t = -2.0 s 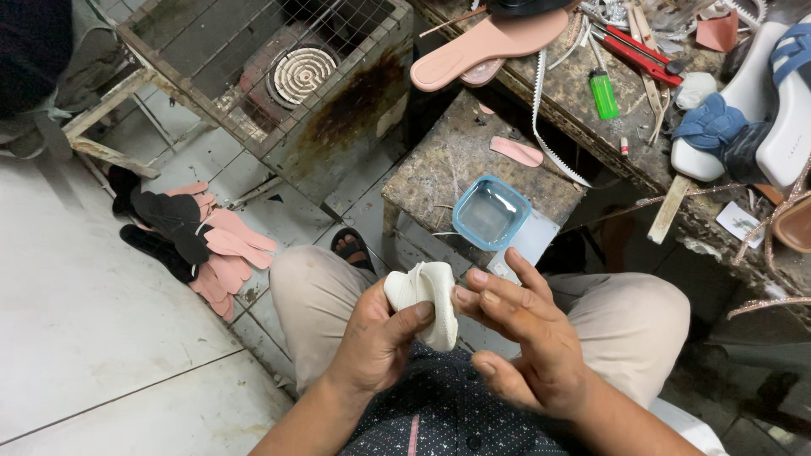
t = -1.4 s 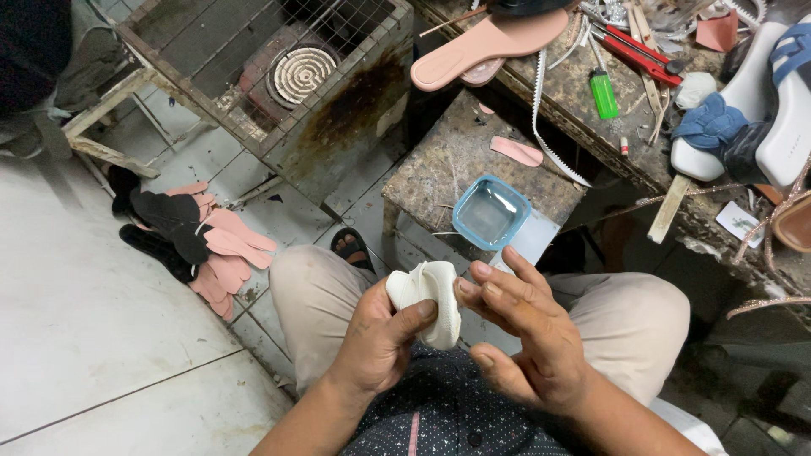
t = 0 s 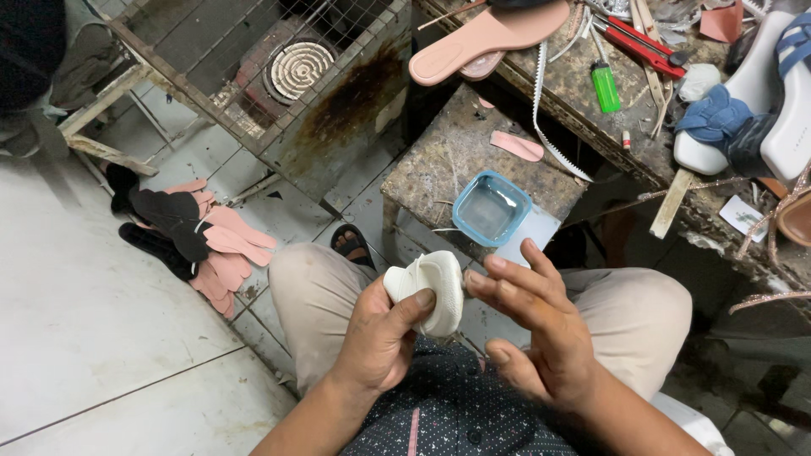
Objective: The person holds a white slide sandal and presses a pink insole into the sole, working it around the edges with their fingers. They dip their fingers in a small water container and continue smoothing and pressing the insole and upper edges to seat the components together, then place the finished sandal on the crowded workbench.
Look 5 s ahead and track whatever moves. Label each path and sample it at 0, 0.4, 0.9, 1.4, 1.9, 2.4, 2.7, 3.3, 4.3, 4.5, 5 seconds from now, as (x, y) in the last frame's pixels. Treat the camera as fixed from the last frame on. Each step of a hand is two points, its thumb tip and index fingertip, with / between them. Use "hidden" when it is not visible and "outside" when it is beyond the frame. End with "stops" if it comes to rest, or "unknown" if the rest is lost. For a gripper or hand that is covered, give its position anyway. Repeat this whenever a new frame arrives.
white slide sandal with pink insole: (430, 289) (429, 290) (429, 287) (425, 286) (419, 285) (428, 268) (468, 264) (467, 243) (433, 310) (440, 316) (434, 319)
left hand: (423, 293)/(431, 275) (424, 293)/(434, 277) (421, 290)/(432, 275) (420, 291)/(423, 264) (418, 300)/(416, 270) (407, 287)/(413, 251) (444, 308)/(445, 257) (483, 318)/(476, 286) (388, 310)/(431, 305) (399, 326)/(439, 313) (394, 342)/(434, 318)
right hand: (487, 344)/(498, 285) (475, 346)/(490, 280) (466, 334)/(476, 289) (491, 356)/(506, 308) (489, 358)/(503, 311) (492, 322)/(521, 239) (488, 306)/(562, 211) (536, 252)/(562, 182) (540, 331)/(558, 244) (486, 370)/(540, 262) (516, 397)/(569, 286)

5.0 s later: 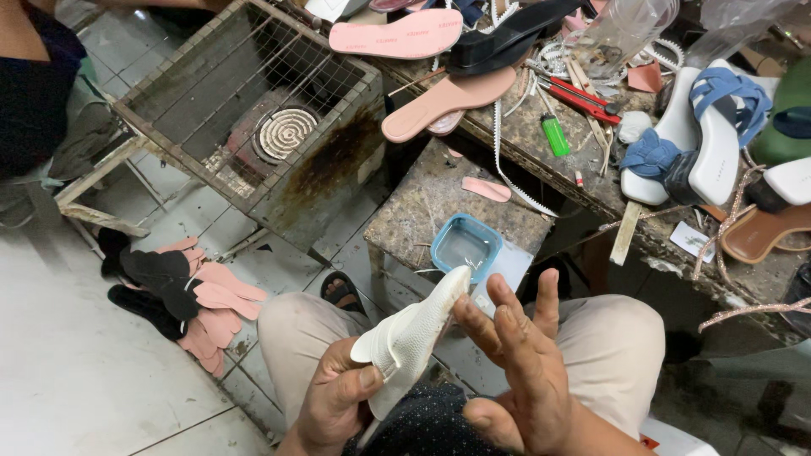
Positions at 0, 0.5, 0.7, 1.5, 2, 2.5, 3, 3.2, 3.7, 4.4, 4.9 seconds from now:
white slide sandal with pink insole: (408, 348) (410, 347) (411, 348) (405, 348) (402, 349) (398, 350) (395, 351) stops
left hand: (371, 372)/(409, 348) (378, 390)/(412, 362) (377, 394)/(413, 363) (379, 390)/(412, 360) (377, 384)/(410, 363) (376, 379)/(408, 351) (375, 378)/(407, 353) (368, 379)/(403, 360) (374, 374)/(406, 353) (372, 363)/(401, 357) (370, 357)/(401, 342)
right hand: (477, 410)/(509, 303) (502, 394)/(527, 301) (513, 381)/(530, 293) (482, 379)/(510, 301) (441, 376)/(479, 291) (460, 361)/(489, 281) (448, 352)/(475, 290) (444, 350)/(467, 296) (471, 332)/(491, 280) (452, 340)/(463, 294) (441, 354)/(440, 311)

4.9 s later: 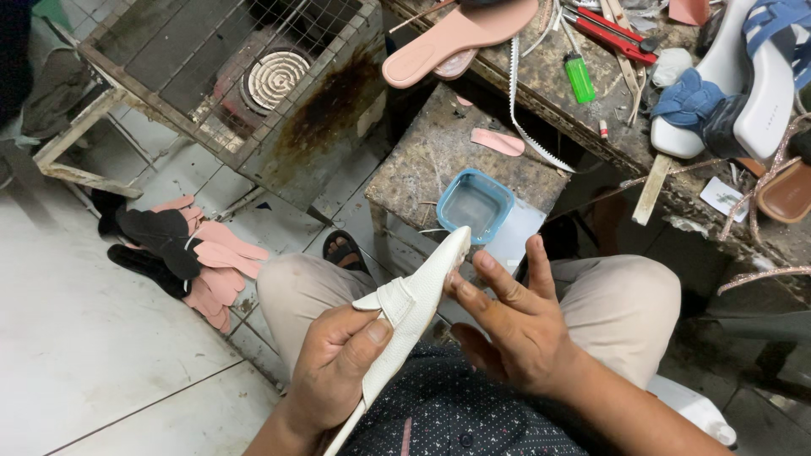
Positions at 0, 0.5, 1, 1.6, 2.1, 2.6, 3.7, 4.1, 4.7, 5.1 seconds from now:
white slide sandal with pink insole: (404, 322) (404, 320) (400, 319) (402, 321) (402, 317) (369, 316) (427, 323) (438, 314) stops
left hand: (382, 328)/(415, 312) (378, 317)/(412, 312) (378, 314)/(412, 311) (381, 316)/(413, 315) (378, 314)/(411, 307) (324, 284)/(375, 265) (389, 294)/(432, 296) (405, 311)/(443, 309) (410, 305)/(446, 308) (411, 301)/(446, 310)
right hand: (458, 324)/(460, 280) (468, 306)/(485, 261) (455, 323)/(458, 284) (468, 309)/(475, 263) (450, 341)/(448, 305) (458, 247)/(472, 198) (505, 332)/(520, 248) (486, 341)/(507, 255) (475, 343)/(506, 240) (469, 359)/(497, 256)

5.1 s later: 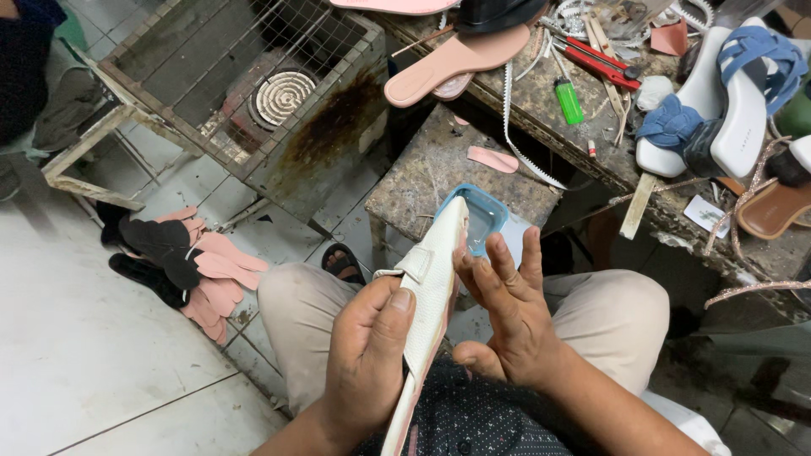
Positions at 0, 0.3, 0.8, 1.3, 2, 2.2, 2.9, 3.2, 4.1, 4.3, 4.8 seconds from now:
white slide sandal with pink insole: (428, 307) (426, 306) (421, 303) (413, 285) (412, 277) (409, 274) (397, 267) (401, 271) (378, 260) (363, 252) (374, 255)
left hand: (403, 296)/(436, 307) (401, 295)/(435, 305) (395, 295)/(431, 294) (381, 289)/(414, 295) (383, 284)/(415, 286) (381, 282)/(413, 286) (369, 277)/(398, 277) (377, 281)/(407, 285) (357, 267)/(382, 269) (350, 267)/(365, 268) (360, 265)/(377, 272)
right hand: (457, 353)/(483, 257) (452, 355)/(478, 262) (445, 368)/(468, 279) (431, 400)/(446, 305) (450, 373)/(454, 284) (447, 382)/(449, 294) (454, 409)/(439, 331) (448, 379)/(444, 301) (431, 380)/(426, 328) (437, 356)/(424, 328) (434, 358)/(432, 315)

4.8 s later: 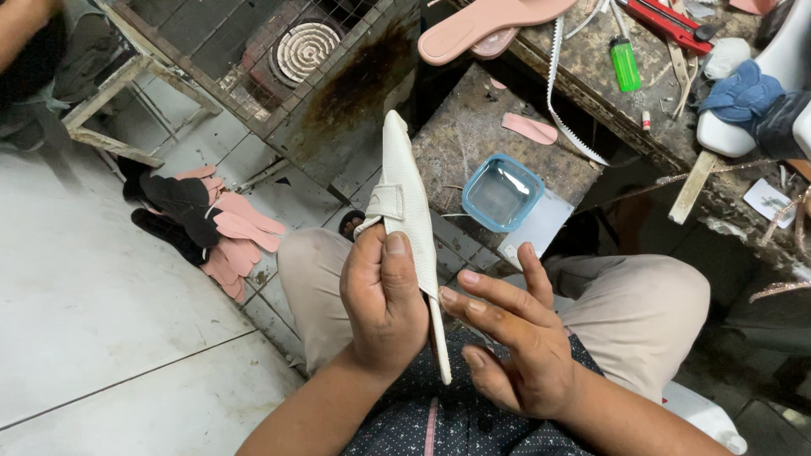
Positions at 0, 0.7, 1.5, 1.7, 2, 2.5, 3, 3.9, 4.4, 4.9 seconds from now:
white slide sandal with pink insole: (412, 231) (401, 254) (432, 232) (406, 219) (401, 218) (417, 219) (425, 222) (419, 216) (426, 217) (426, 221)
left hand: (397, 241)/(413, 249) (353, 237)/(391, 209) (375, 280)/(425, 178) (393, 310)/(384, 179) (410, 329)/(390, 189) (409, 315)/(410, 185) (419, 314)/(410, 192) (437, 327)/(406, 194) (419, 310)/(413, 191) (430, 302)/(408, 185)
right hand: (470, 343)/(475, 300) (489, 238)/(503, 194) (490, 356)/(485, 268) (479, 397)/(482, 291) (475, 405)/(483, 301) (521, 360)/(503, 280) (517, 353)/(514, 277) (507, 355)/(505, 282) (523, 348)/(516, 286) (510, 360)/(504, 305)

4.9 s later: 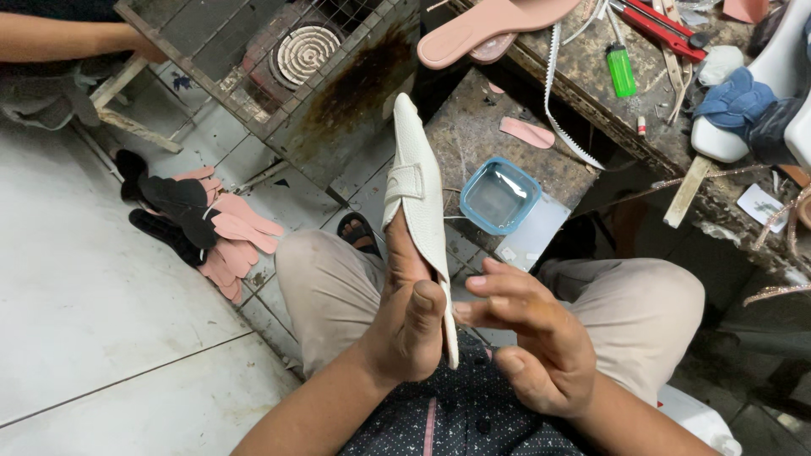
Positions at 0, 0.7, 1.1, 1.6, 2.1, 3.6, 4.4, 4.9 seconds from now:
white slide sandal with pink insole: (423, 218) (428, 222) (413, 223) (419, 232) (423, 237) (416, 244) (426, 236) (429, 235)
left hand: (426, 296)/(406, 183) (428, 291)/(410, 186) (410, 272)/(398, 186) (460, 351)/(417, 198) (470, 364)/(432, 210) (420, 348)/(406, 202) (459, 353)/(413, 187) (461, 355)/(419, 197)
right hand: (506, 357)/(500, 302) (500, 341)/(496, 287) (455, 373)/(506, 319) (509, 370)/(522, 271) (526, 372)/(522, 278) (501, 259)/(508, 221) (549, 407)/(508, 301) (555, 363)/(527, 301)

